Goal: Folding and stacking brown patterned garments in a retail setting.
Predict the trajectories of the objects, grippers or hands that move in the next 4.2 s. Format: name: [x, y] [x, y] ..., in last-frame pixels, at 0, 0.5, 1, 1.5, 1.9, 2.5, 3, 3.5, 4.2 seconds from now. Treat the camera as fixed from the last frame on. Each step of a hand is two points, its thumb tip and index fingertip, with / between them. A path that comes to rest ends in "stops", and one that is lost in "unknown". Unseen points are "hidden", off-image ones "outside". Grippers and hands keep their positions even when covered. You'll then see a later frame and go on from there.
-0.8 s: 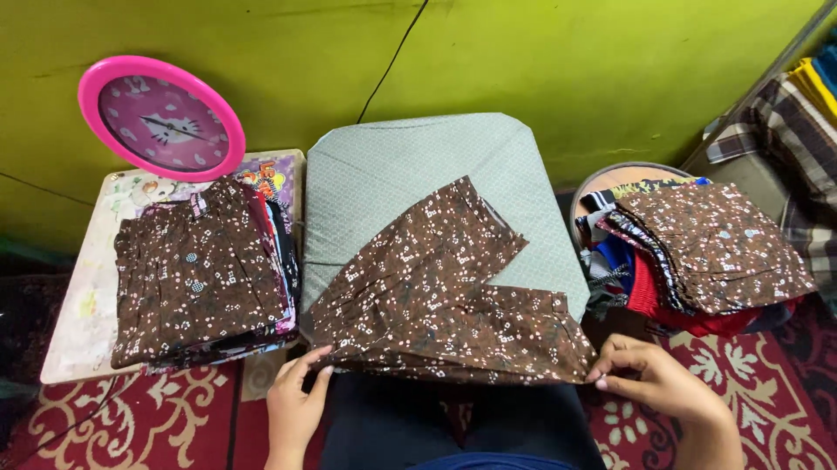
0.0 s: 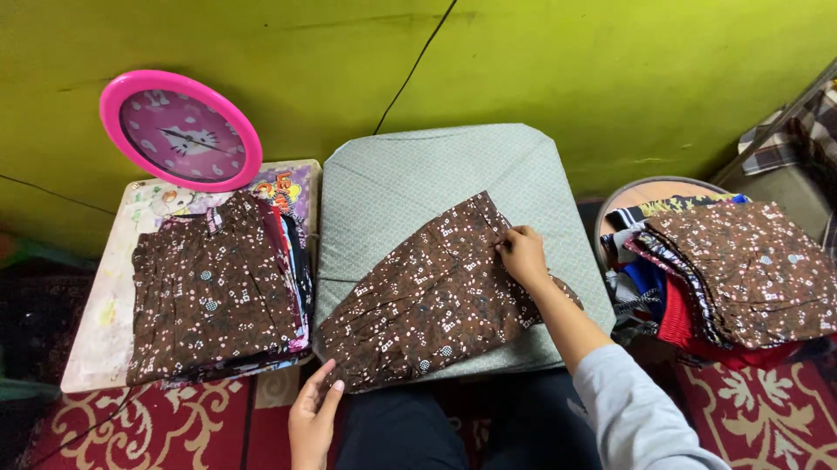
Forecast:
brown patterned shorts: [432, 298] [429, 296] [447, 285] [471, 264] [473, 288] [473, 292] [494, 302] [470, 295] [465, 294]
left hand: [340, 389]/[334, 365] [341, 385]/[337, 362] [327, 311]/[317, 290] [356, 323]/[358, 306] [364, 349]/[352, 348] [370, 362]/[368, 339] [356, 309]/[347, 276] [409, 299]/[390, 264] [385, 259]/[381, 242]
right hand: [501, 248]/[500, 245] [498, 248]/[497, 244] [539, 210]/[531, 200] [599, 275]/[600, 271] [592, 319]/[592, 310] [592, 334]/[585, 327] [430, 329]/[412, 332] [545, 298]/[553, 275] [518, 228]/[512, 225]

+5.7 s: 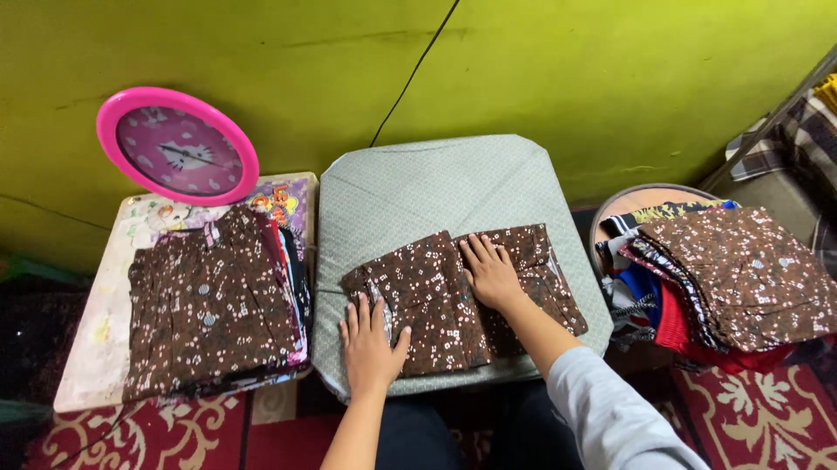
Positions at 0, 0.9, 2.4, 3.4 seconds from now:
right hand: [464, 270]/[465, 240] [475, 319]/[482, 282] [632, 307]/[641, 289] [474, 303]/[503, 270]

